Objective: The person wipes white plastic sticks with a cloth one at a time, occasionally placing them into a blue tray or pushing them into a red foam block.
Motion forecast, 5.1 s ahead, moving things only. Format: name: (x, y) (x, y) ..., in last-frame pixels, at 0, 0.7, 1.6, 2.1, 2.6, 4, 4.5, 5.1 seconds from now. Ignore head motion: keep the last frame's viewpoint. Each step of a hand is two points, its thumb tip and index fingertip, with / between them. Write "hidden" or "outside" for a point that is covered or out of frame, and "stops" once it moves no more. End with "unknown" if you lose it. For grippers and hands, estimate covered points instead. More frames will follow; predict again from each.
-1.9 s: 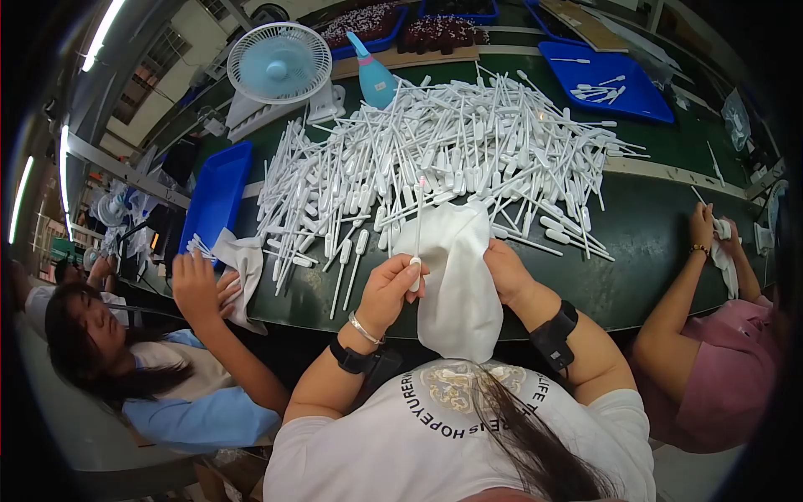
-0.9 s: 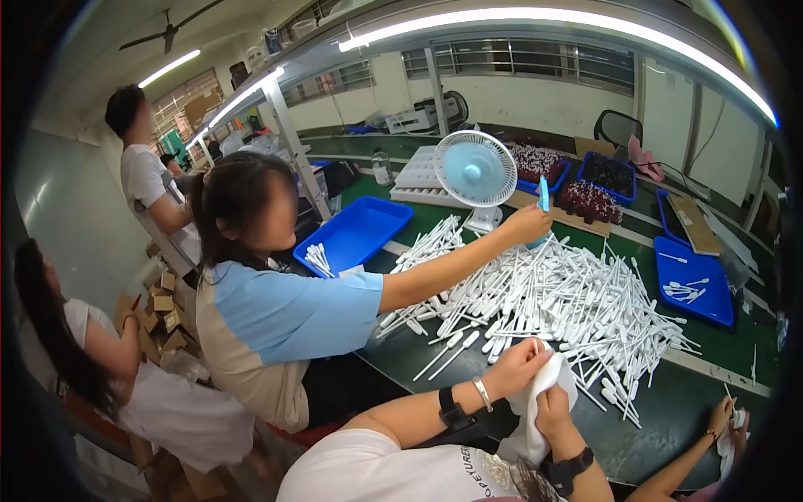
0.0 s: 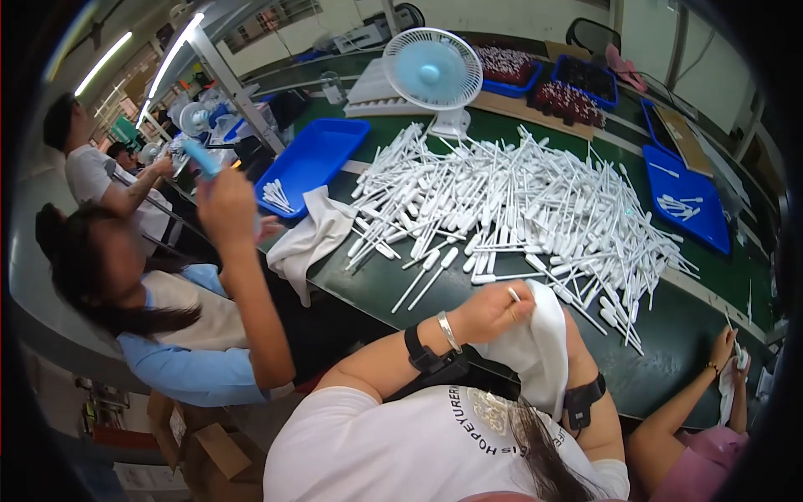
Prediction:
white wiping cloth: (537, 349) (537, 344) (537, 331) (539, 333) hidden (550, 331) (535, 330) (533, 328)
white plastic stick: (514, 296) (534, 333) (541, 344) (518, 277) (517, 273) (533, 294) (534, 319) (509, 294)
left hand: (529, 305)/(530, 308) (537, 337)/(531, 330) (539, 331)/(545, 328) (514, 273)/(515, 279) (518, 270)/(513, 275) (527, 293)/(529, 307) (510, 335)/(506, 338) (481, 325)/(484, 331)
right hand: (540, 315)/(526, 306) (521, 324)/(514, 307) (547, 298)/(536, 286) (551, 297)/(540, 285) unknown

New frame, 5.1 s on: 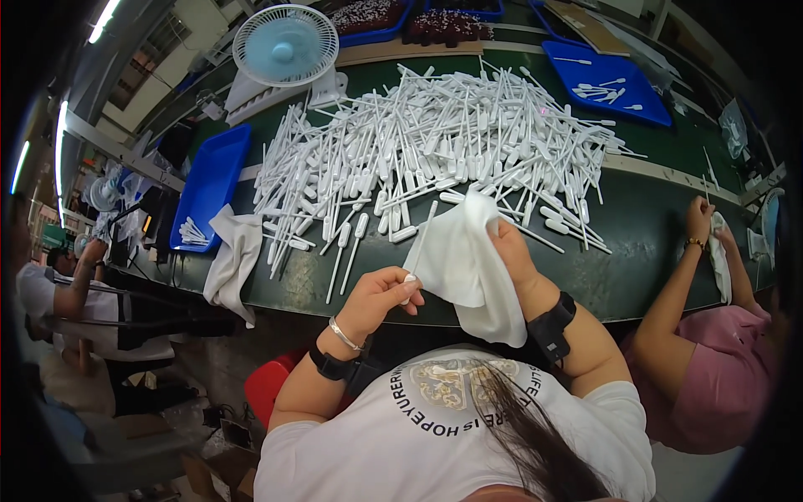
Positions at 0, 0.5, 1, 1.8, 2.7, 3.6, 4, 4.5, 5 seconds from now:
white wiping cloth: (470, 266) (466, 266) (466, 265) (465, 267) (468, 266) (466, 267) (470, 264) (470, 240) (464, 243)
white plastic stick: (420, 245) (410, 246) (408, 242) (350, 240) (201, 221) (213, 209) stops
white plastic stick: (354, 251) (354, 251) (354, 251) (354, 251) (354, 251) (355, 260) (357, 243) (446, 212) (463, 201)
left hand: (412, 285)/(419, 288) (406, 278)/(414, 281) (405, 275)/(413, 278) (358, 255)/(374, 252) (200, 234)/(186, 222) (357, 239)/(366, 237) (354, 226)/(359, 225) (438, 228)/(449, 224) (449, 223)/(457, 224)
right hand: (475, 229)/(462, 226) (476, 226)/(461, 225) (476, 226)/(461, 225) (479, 223)/(465, 221) (480, 222)/(468, 219) (476, 225)/(463, 223) (480, 218)/(463, 218) (503, 207)/(470, 202) (491, 222)/(461, 219)

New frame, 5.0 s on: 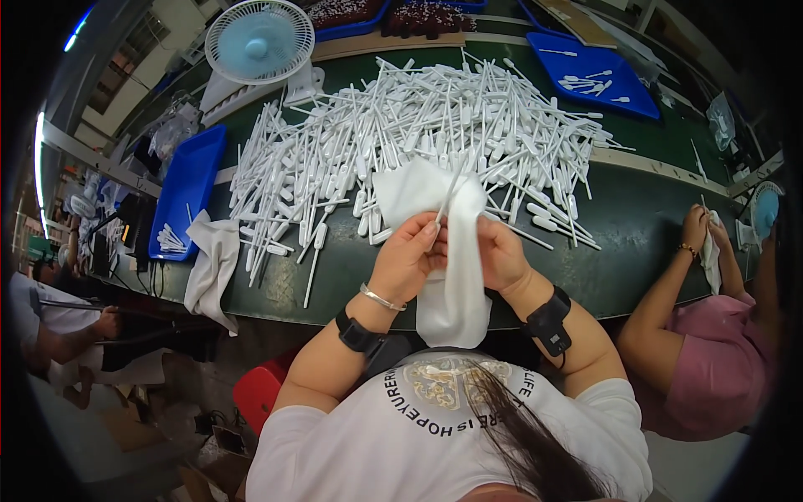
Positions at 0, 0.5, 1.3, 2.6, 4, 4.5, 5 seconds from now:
white wiping cloth: (449, 245) (444, 242) (470, 235) (448, 246) (457, 240) (449, 261) (454, 254)
white plastic stick: (448, 201) (452, 219) (458, 249) hidden hidden (399, 231) (419, 236)
left hand: (433, 224)/(442, 225) (452, 245)/(453, 234) (449, 258)/(460, 263) (453, 259)/(455, 251) (442, 272)/(448, 246) (378, 213)/(395, 220) (415, 226)/(424, 234)
right hand: (477, 222)/(446, 220) (458, 231)/(449, 228) (498, 205)/(480, 196) (450, 239)/(439, 233) (464, 228)/(446, 219) (448, 243)/(430, 242) (443, 260)/(431, 249)

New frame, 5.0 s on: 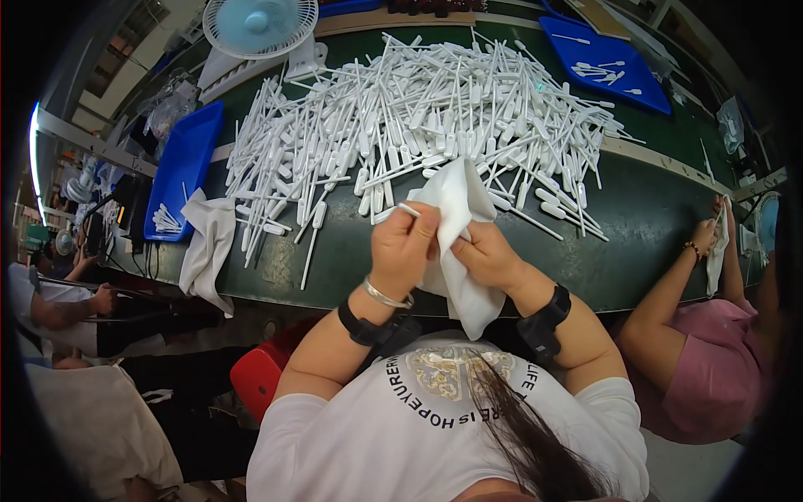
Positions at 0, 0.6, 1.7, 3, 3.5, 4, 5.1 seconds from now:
white wiping cloth: (459, 238) (443, 235) (465, 218) (458, 217) (439, 231) hidden (440, 236)
white plastic stick: (424, 218) (473, 245) (332, 219) (428, 250) (403, 238) (400, 237) (386, 264)
white plastic stick: hidden hidden (360, 220) (449, 249) hidden hidden (411, 250)
left hand: (420, 207)/(429, 216) (460, 246)/(459, 238) (352, 231)/(354, 231) (445, 264)/(444, 255) (433, 263)/(440, 263) (434, 257)/(443, 257) (393, 269)/(391, 258)
right hand: (447, 244)/(435, 232) (450, 231)/(438, 228) (516, 171)/(477, 165) (489, 188)/(474, 179) (448, 238)/(432, 233) unknown

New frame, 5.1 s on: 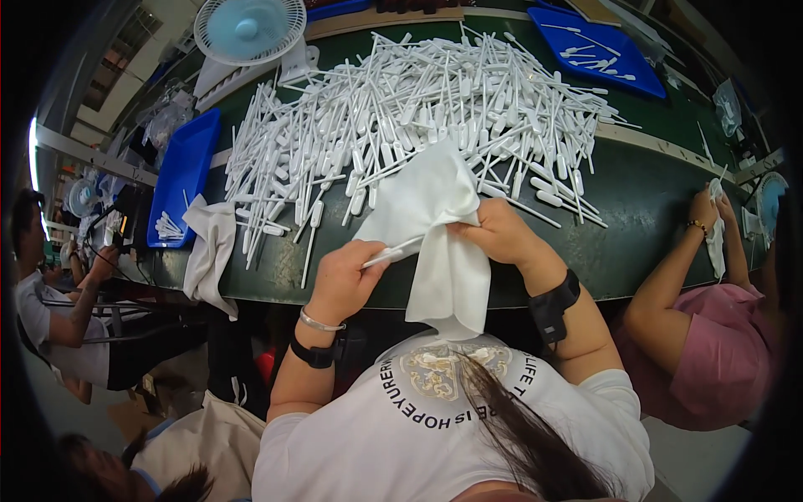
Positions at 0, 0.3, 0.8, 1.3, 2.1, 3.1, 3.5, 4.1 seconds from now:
white wiping cloth: (435, 228) (446, 232) (446, 225) (435, 257) (429, 242) (432, 240) (431, 242) (433, 249)
white plastic stick: (383, 259) (376, 244) (401, 218) (389, 209) (321, 185) (347, 194) (334, 192) (377, 206)
white plastic stick: (408, 243) (426, 253) (416, 225) (406, 195) (377, 193) (387, 191) (379, 189) (402, 201)
left hand: (390, 263)/(388, 253) (406, 265)/(416, 268) (442, 229)/(443, 220) (418, 197)/(424, 208) (348, 171)/(364, 182) (389, 189)/(391, 184) (367, 181)/(377, 173) (411, 205)/(419, 203)
right hand: (457, 230)/(444, 220) (475, 203)/(456, 190) (446, 230)/(432, 225) (434, 229)/(419, 230) (440, 226)/(432, 219) (441, 233)/(442, 218) (441, 233)/(444, 222) (443, 231)/(435, 217)

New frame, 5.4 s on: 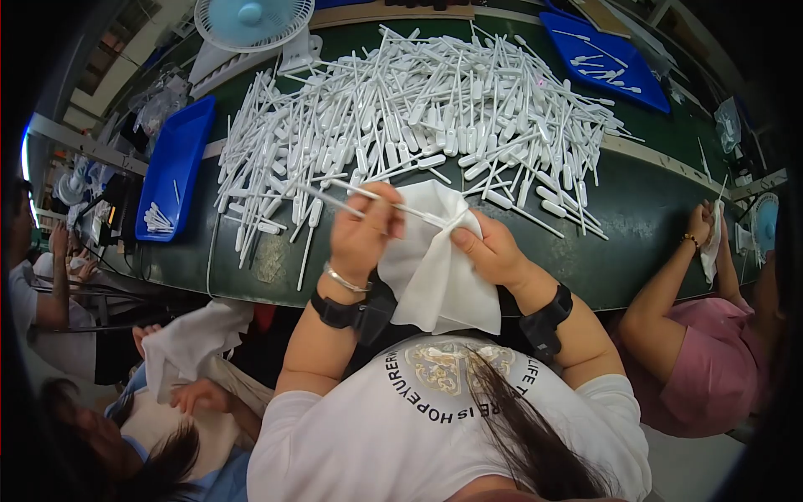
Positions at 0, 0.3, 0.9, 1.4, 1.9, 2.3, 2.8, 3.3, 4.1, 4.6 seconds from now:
white wiping cloth: (435, 255) (436, 255) (449, 254) (449, 269) (467, 268) (453, 265) (450, 266) (444, 261) (437, 261) (445, 260)
white plastic stick: (341, 205) (352, 209) (361, 192) (422, 211) (404, 219) (384, 208) (411, 215) (190, 131) hidden hidden
white plastic stick: (391, 205) (392, 204) (398, 197) (450, 216) (412, 214) (408, 204) (425, 218) (196, 119) hidden hidden
left hand: (382, 201)/(396, 198) (386, 202)/(399, 200) (391, 189)/(402, 198) (444, 224)/(447, 222) (443, 224)/(455, 220) (398, 194)/(415, 197) (443, 233)/(447, 227) (222, 124)/(227, 114) (183, 148)/(176, 151) (278, 213)/(272, 207)
right hand: (453, 238)/(438, 224) (458, 231)/(442, 223) (468, 215)/(451, 206) (465, 214)/(449, 205) (481, 199)/(458, 194) (462, 232)/(453, 216) (455, 225)/(455, 212) (468, 214)/(465, 205) (456, 227)/(454, 217) (465, 204)/(450, 199)

